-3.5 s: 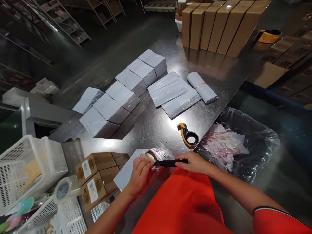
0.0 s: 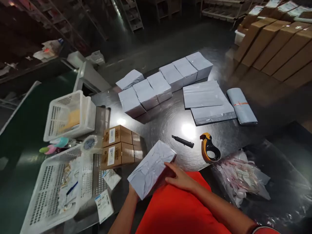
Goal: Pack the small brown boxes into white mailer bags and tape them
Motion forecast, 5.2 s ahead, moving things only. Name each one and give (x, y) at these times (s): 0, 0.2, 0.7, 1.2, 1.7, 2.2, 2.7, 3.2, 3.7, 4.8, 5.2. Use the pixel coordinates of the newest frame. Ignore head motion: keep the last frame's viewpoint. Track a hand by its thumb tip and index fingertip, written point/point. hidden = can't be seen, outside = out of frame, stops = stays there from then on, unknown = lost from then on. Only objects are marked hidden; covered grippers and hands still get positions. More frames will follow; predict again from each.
black utility knife: (183, 141) (183, 141) (180, 140) (170, 144) (145, 153) (180, 140) (183, 145) (185, 149) hidden (156, 155) (149, 156)
white plastic mailer bag: (152, 169) (153, 158) (152, 152) (152, 155) (149, 153) (152, 156) (152, 155) (153, 158) (154, 157) (152, 160) (151, 159)
right hand: (166, 180)/(163, 164) (169, 158)/(166, 149) (184, 143)/(184, 141) (172, 148)/(172, 145) (154, 155)/(149, 149) (187, 146)/(184, 138) (164, 144)/(165, 136) (148, 149)/(145, 144) (171, 141)/(170, 135) (164, 160)/(159, 152) (153, 160)/(152, 155)

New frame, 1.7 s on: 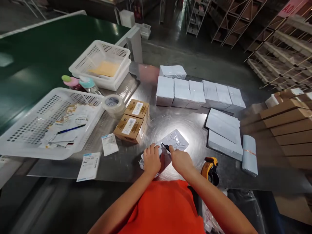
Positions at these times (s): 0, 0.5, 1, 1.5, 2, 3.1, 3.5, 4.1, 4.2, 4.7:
black utility knife: (167, 148) (198, 155) (197, 159) (197, 164) hidden (172, 154) (169, 152) (175, 133) stops
white plastic mailer bag: (166, 148) (166, 152) (166, 151) (165, 154) (168, 155) (166, 156) stops
left hand: (162, 152)/(159, 147) (163, 154)/(160, 147) (160, 155)/(159, 149) (163, 151)/(160, 153) (162, 151)/(161, 155) (161, 150)/(162, 154) (161, 150)/(162, 154) (164, 152)/(161, 154) (164, 151)/(161, 154) (163, 153)/(164, 152)
right hand: (176, 155)/(170, 146) (203, 163)/(201, 154) (182, 148)/(184, 141) (165, 144)/(164, 138) (188, 149)/(188, 144) (182, 163)/(177, 153) (177, 159)/(173, 153) (172, 147)/(181, 134) (168, 147)/(177, 133) (167, 147)/(178, 132)

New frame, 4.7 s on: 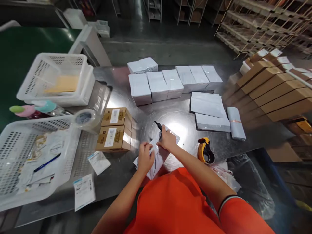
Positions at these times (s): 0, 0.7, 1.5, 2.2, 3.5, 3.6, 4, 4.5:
black utility knife: (159, 127) (160, 127) (159, 127) (165, 149) (188, 149) stops
small brown cardboard box pack: hidden hidden hidden hidden hidden hidden (153, 160) (148, 164)
left hand: (153, 150)/(154, 148) (155, 152)/(150, 150) (154, 149)/(152, 149) (151, 149)/(149, 152) (161, 154)/(158, 153) (162, 156)/(160, 155) (154, 171)/(148, 179) (143, 183)/(140, 190)
right hand: (157, 143)/(163, 125) (157, 144)/(164, 126) (157, 144)/(163, 127) (174, 152)/(170, 147) (161, 142)/(160, 133) (155, 143)/(153, 135) (153, 144)/(149, 137) (150, 144)/(148, 137)

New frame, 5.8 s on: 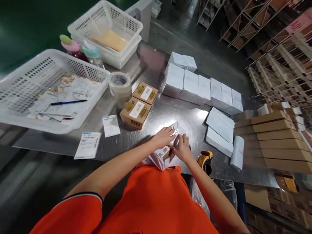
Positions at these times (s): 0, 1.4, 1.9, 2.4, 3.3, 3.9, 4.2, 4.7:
white plastic mailer bag: (163, 152) (169, 146) (172, 148) (168, 154) (174, 151) (180, 161) (194, 173) (194, 163)
small brown cardboard box pack: (167, 153) (168, 146) (172, 147) (172, 147) (176, 146) (185, 142) hidden hidden
right hand: (172, 146)/(177, 135) (185, 142)/(182, 137) (189, 142)/(188, 137) (185, 131)/(182, 130) (185, 153)/(188, 141) (185, 167)/(184, 158) (205, 139)/(201, 142) (206, 135)/(204, 145)

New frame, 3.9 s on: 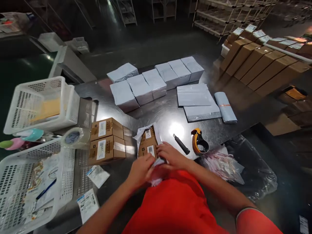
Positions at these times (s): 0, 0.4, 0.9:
white plastic mailer bag: (154, 166) (163, 170) (164, 159)
left hand: (154, 165)/(154, 165) (155, 138)/(149, 142) (151, 131)/(147, 141)
right hand: (158, 168)/(157, 160) (152, 134)/(158, 137) (161, 126)/(169, 134)

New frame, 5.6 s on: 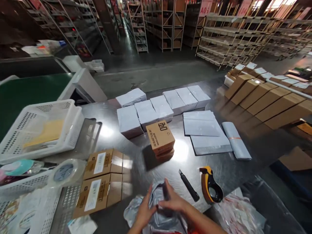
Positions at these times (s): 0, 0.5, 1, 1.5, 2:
white plastic mailer bag: (157, 209) (217, 220) (285, 233) hidden hidden
small brown cardboard box pack: (160, 137) (160, 137) (160, 137) (162, 137) (156, 142)
left hand: (157, 202)/(153, 186) (165, 215)/(164, 196) (150, 214)/(151, 212) (114, 208)/(115, 206) outside/(93, 231)

